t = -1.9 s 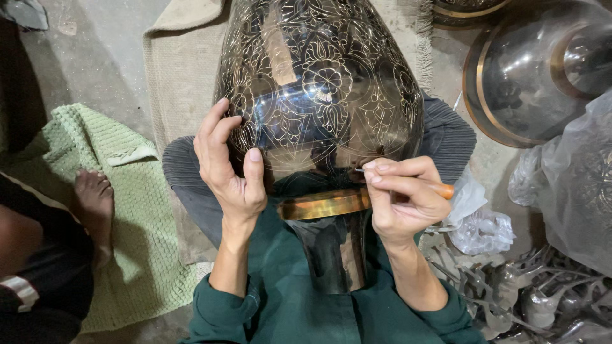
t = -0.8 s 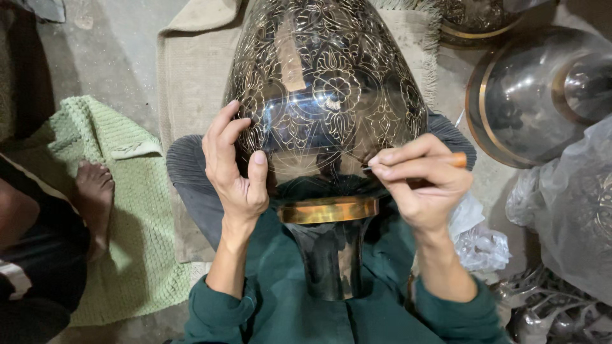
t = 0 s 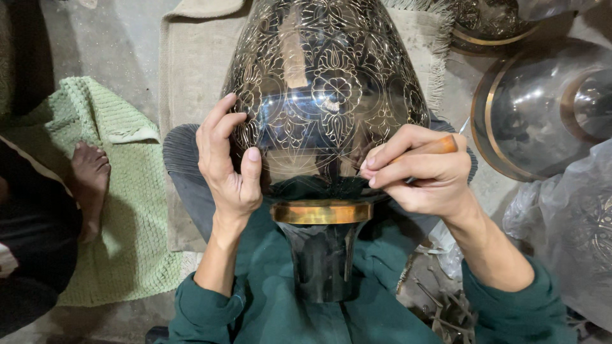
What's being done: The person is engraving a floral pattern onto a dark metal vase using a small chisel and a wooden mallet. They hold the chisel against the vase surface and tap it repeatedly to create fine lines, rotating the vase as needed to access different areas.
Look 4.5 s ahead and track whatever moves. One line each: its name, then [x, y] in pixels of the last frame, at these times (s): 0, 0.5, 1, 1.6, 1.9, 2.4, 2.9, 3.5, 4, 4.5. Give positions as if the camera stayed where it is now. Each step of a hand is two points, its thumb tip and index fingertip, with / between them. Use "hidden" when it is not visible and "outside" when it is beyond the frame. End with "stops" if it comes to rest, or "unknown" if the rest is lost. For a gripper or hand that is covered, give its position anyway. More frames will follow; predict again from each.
dark engraved metal vase: [325, 122] [327, 120] [326, 120] [323, 122] [322, 122] [306, 124] stops
orange-handled engraving chisel: [413, 156] [410, 146] [405, 145] [410, 143] [400, 188] [376, 193] [376, 193] [374, 192] [375, 189] [376, 186]
right hand: [372, 171]/[374, 177] [383, 173]/[380, 180] [391, 178]/[384, 183] [402, 176]/[388, 175] [360, 183]/[365, 187] [336, 174]/[341, 182] [335, 174]/[339, 182] [334, 173]/[336, 183] [334, 179]/[335, 187] [332, 173]/[335, 181]

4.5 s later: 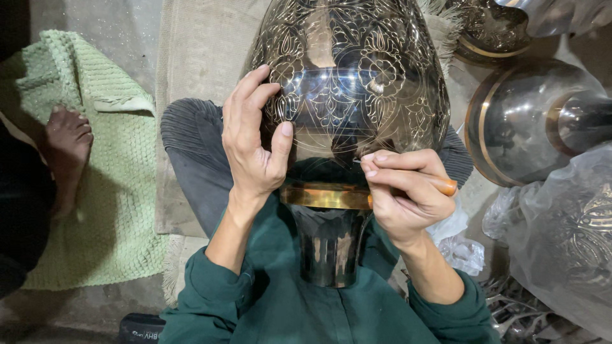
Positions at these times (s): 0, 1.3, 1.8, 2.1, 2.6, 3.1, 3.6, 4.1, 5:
dark engraved metal vase: [344, 107] [341, 110] [343, 110] [341, 109] [329, 105] [331, 102] [334, 101] [336, 99] [344, 101]
orange-handled engraving chisel: [411, 177] [412, 173] [415, 172] [412, 168] [382, 120] [382, 119] [381, 116] [382, 114] [439, 121]
right hand: [365, 161]/[371, 168] [367, 165]/[372, 172] [374, 170]/[372, 179] [385, 177]/[376, 182] [359, 149]/[345, 145] [355, 144]/[342, 147] [356, 151]/[346, 153] [368, 154]/[358, 156] [417, 157]/[418, 154]

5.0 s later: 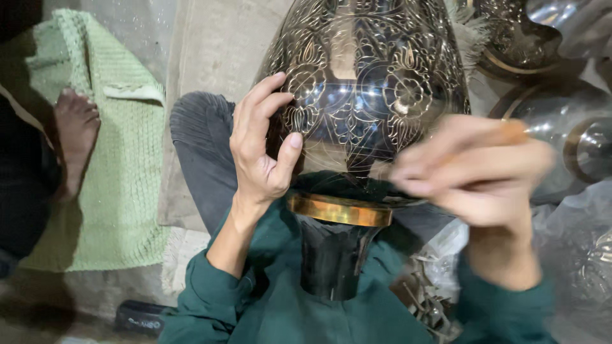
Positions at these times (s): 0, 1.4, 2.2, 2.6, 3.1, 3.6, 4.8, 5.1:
orange-handled engraving chisel: [459, 153] hidden [433, 204] [435, 205] [434, 206] [436, 204] [428, 211] [427, 212]
left hand: [302, 131]/[288, 94] [262, 81]/[277, 64] [245, 122]/[260, 112] [243, 123]/[258, 119] stops
right hand: [431, 186]/[433, 185] [400, 188]/[394, 184] [393, 184]/[405, 184] [395, 183]/[405, 184] [390, 183]/[396, 191] [391, 186]/[394, 193] [389, 200]/[388, 208] [385, 195]/[387, 206]

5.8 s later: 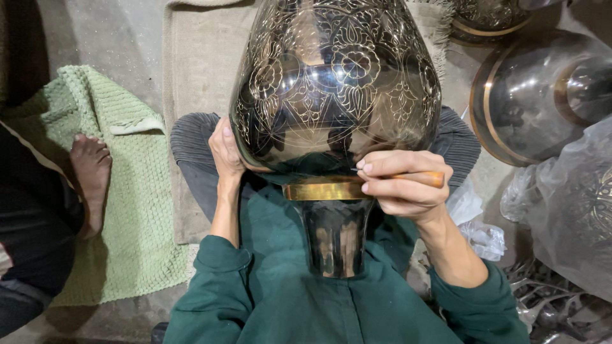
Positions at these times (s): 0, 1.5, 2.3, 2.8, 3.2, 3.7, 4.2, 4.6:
orange-handled engraving chisel: [402, 176] [426, 144] [424, 152] [422, 155] [421, 157] [423, 151] [423, 155] [423, 165]
right hand: [367, 175]/[367, 180] [376, 136]/[386, 140] [377, 139]/[385, 147] [377, 139]/[384, 150] [377, 143]/[385, 154] [377, 138]/[385, 146] [378, 141]/[386, 152] [378, 148]/[385, 161]

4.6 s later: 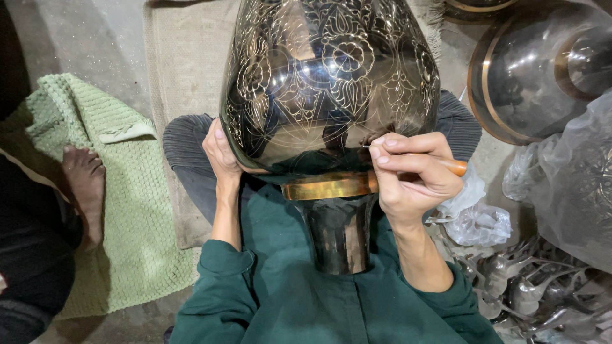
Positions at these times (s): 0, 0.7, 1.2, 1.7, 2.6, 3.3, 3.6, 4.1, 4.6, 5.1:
orange-handled engraving chisel: [420, 159] [412, 174] [403, 186] [406, 177] [403, 136] [404, 139] [405, 140] [404, 142] stops
right hand: [373, 145]/[382, 158] [368, 155]/[374, 172] [362, 167]/[368, 183] [365, 159]/[371, 176] [353, 128]/[361, 139] [354, 136]/[362, 145] [354, 137]/[362, 146] [353, 140]/[362, 150] stops

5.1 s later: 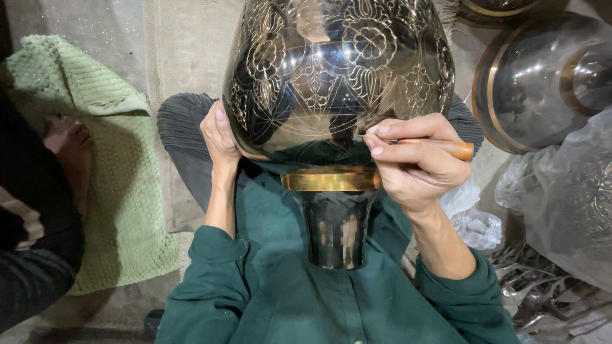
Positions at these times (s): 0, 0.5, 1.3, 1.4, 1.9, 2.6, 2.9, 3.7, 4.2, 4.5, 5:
orange-handled engraving chisel: [422, 144] [422, 148] [421, 161] [423, 162] [446, 132] [438, 140] [435, 141] [431, 154] [428, 158] [423, 167] [421, 169]
right hand: [368, 136]/[377, 149] [368, 141]/[378, 153] [373, 153]/[380, 165] [374, 155]/[381, 165] [394, 124]/[405, 138] [386, 127]/[397, 141] [385, 124]/[396, 142] [380, 138]/[390, 154] [380, 139]/[389, 158] [378, 149]/[387, 165] [377, 152]/[384, 166]

